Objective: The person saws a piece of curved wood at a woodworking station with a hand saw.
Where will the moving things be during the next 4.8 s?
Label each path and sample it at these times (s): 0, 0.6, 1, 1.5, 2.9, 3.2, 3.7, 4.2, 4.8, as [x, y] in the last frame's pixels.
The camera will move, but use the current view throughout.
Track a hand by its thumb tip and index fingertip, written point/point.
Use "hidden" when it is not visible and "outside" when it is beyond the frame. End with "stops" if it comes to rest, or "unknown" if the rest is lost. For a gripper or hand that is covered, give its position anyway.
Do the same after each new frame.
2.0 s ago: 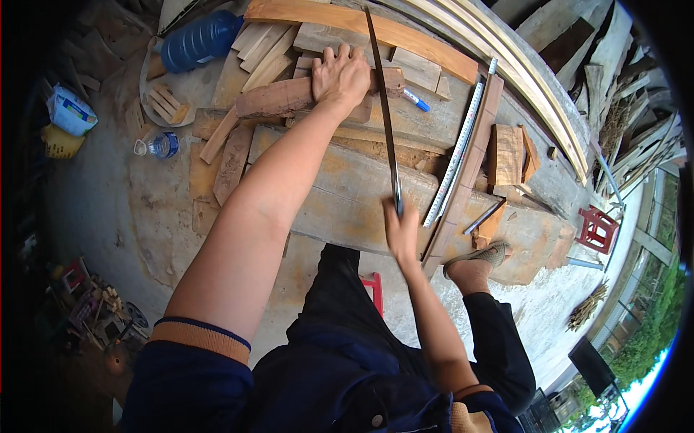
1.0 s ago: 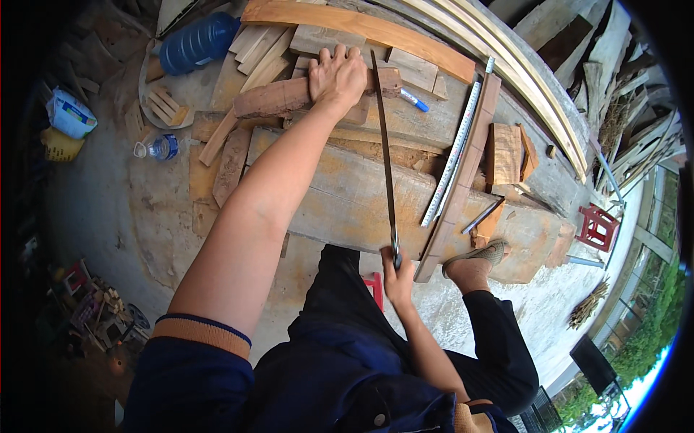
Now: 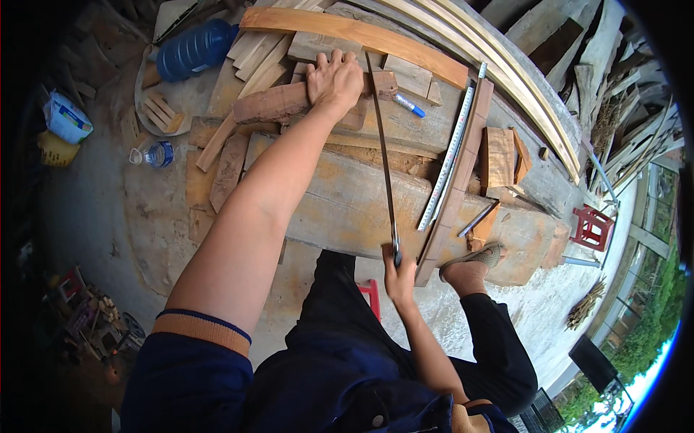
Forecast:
hand saw: [388, 186] [385, 194] [386, 140] [386, 118] [388, 161] [388, 103] [429, 105] [446, 172] [436, 167]
reddish-brown wood piece: [310, 94] [311, 94] [314, 93] [316, 92] [315, 90] [316, 84] [319, 81] [334, 93] [326, 88]
left hand: [355, 66]/[348, 63] [355, 66]/[345, 63] [357, 66]/[348, 63] [358, 64]/[349, 61] [354, 61]/[344, 58] [354, 54]/[343, 53] [359, 53]/[345, 56] [368, 71]/[364, 63] [381, 85]/[368, 66]
right hand: [386, 244]/[386, 245] [384, 260]/[382, 258] [382, 195]/[382, 200] [386, 167]/[387, 174] [389, 214]/[388, 214] [390, 145]/[386, 150] [426, 176]/[425, 179] [422, 224]/[426, 226] [405, 223]/[417, 225]

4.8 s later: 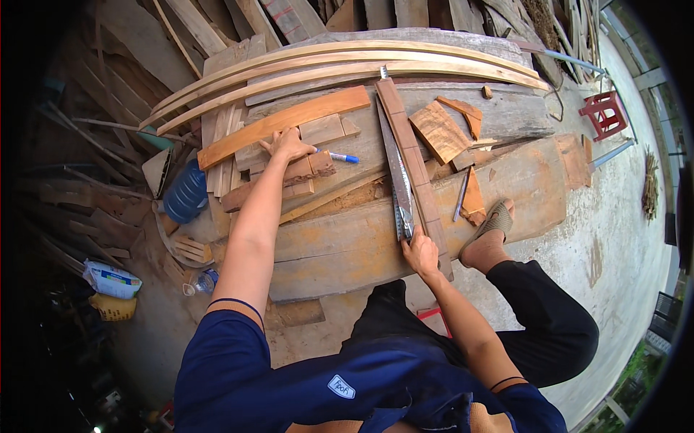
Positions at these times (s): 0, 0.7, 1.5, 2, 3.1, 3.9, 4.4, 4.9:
hand saw: [399, 179] [403, 179] [343, 177] [356, 196] [367, 213] [340, 162] [340, 161] [353, 197]
gray-tan curved wood piece: [296, 140] [264, 131] [267, 186] [268, 186] [273, 184] [276, 178] stops
left hand: [314, 149]/[298, 141] [271, 130]/[255, 132] [296, 147]/[292, 150] [296, 146]/[294, 153] [297, 144]/[295, 152] [302, 141]/[300, 148] [300, 137]/[299, 146] [290, 139]/[288, 144]
right hand: [403, 239]/[415, 234] [406, 238]/[418, 234] [367, 227]/[373, 223] [380, 247]/[385, 242] [387, 267]/[391, 263] [355, 200]/[363, 206] [355, 200]/[362, 205] [385, 246]/[390, 243]

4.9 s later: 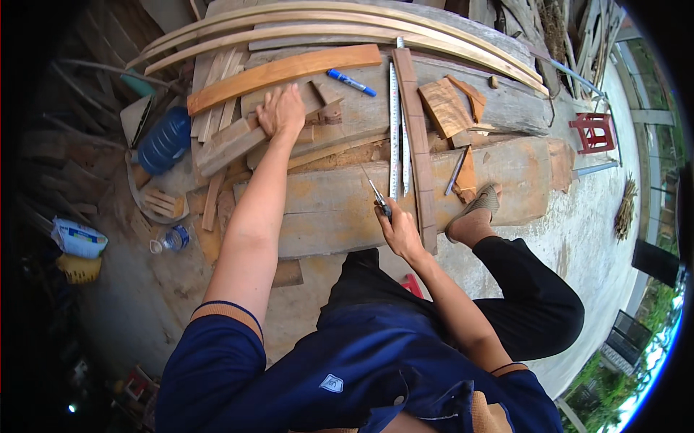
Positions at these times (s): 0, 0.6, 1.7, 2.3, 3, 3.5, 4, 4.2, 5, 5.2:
hand saw: [354, 154] [336, 158] [352, 170] [344, 170] [350, 170] [329, 118] [332, 124] [345, 157] [341, 138] [332, 128]
gray-tan curved wood piece: [269, 121] [253, 138] [257, 130] [250, 128] [253, 127] [262, 133] [260, 131] [253, 136] [257, 131] [256, 131]
left hand: [295, 86]/[290, 91] [281, 93]/[276, 106] [285, 85]/[282, 103] [284, 82]/[278, 88] [289, 85]/[285, 92] [294, 85]/[288, 100] [290, 85]/[284, 102] [282, 87]/[276, 105] [288, 83]/[283, 101] [287, 84]/[282, 101]
right hand: [380, 208]/[385, 206] [371, 219]/[374, 213] [383, 236]/[384, 228] [370, 227]/[372, 217] [367, 231]/[373, 222] [347, 159]/[350, 159] [350, 163]/[354, 164] [364, 199]/[365, 197] [360, 179]/[361, 178] [350, 173]/[352, 173]

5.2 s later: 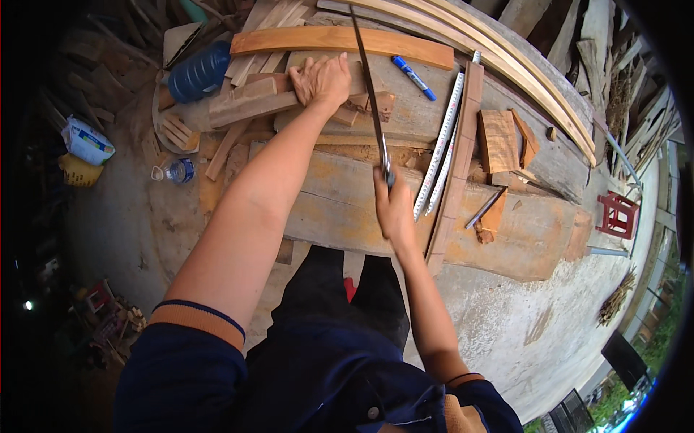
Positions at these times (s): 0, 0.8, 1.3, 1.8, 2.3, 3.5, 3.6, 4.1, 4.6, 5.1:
hand saw: [376, 119] [376, 160] [377, 167] [382, 180] [380, 181] [366, 150] [371, 168] [364, 164] [356, 118] [356, 126]
right hand: [379, 174]/[381, 173] [380, 220]/[382, 215] [381, 227]/[381, 219] [383, 242]/[384, 234] [381, 239]/[382, 233] [375, 210]/[379, 202] [379, 231]/[383, 222] [377, 234]/[380, 223] [360, 174]/[364, 170] [358, 189]/[363, 180]

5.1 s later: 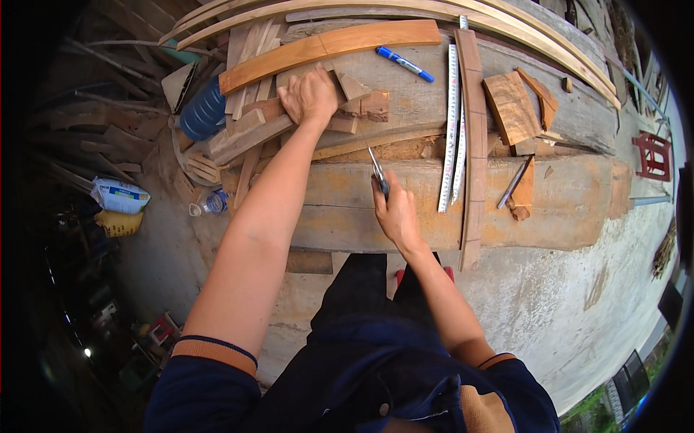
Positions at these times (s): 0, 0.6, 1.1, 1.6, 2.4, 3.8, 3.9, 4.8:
hand saw: [361, 130] [367, 149] [361, 123] [361, 119] [379, 165] [363, 121] [378, 163] [360, 115]
right hand: [378, 192]/[382, 182] [386, 207]/[388, 197] [381, 181]/[382, 173] [377, 172]/[379, 165] [402, 234]/[404, 221] [382, 179]/[384, 172] [401, 229]/[401, 220] [380, 167]/[383, 160]

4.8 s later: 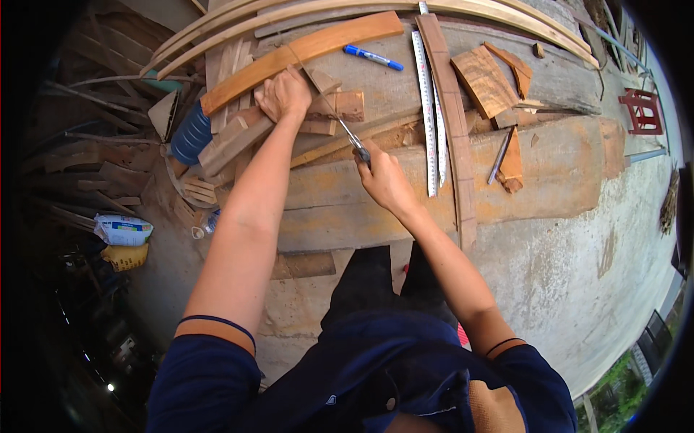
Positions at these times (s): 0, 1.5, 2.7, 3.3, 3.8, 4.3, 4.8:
hand saw: [335, 115] [333, 106] [336, 128] [338, 112] [337, 110] [333, 97] [335, 96]
left hand: [292, 64]/[293, 83] [290, 65]/[293, 84] [297, 129]/[289, 84] [296, 118]/[272, 80] [295, 75]/[292, 79] [295, 72]/[294, 85] [295, 69]/[295, 81]
right hand: [362, 160]/[364, 154] [362, 155]/[362, 149] [359, 177]/[362, 171] [361, 158]/[362, 151] [361, 155]/[368, 152] [361, 145]/[365, 141] [366, 142]/[368, 140]

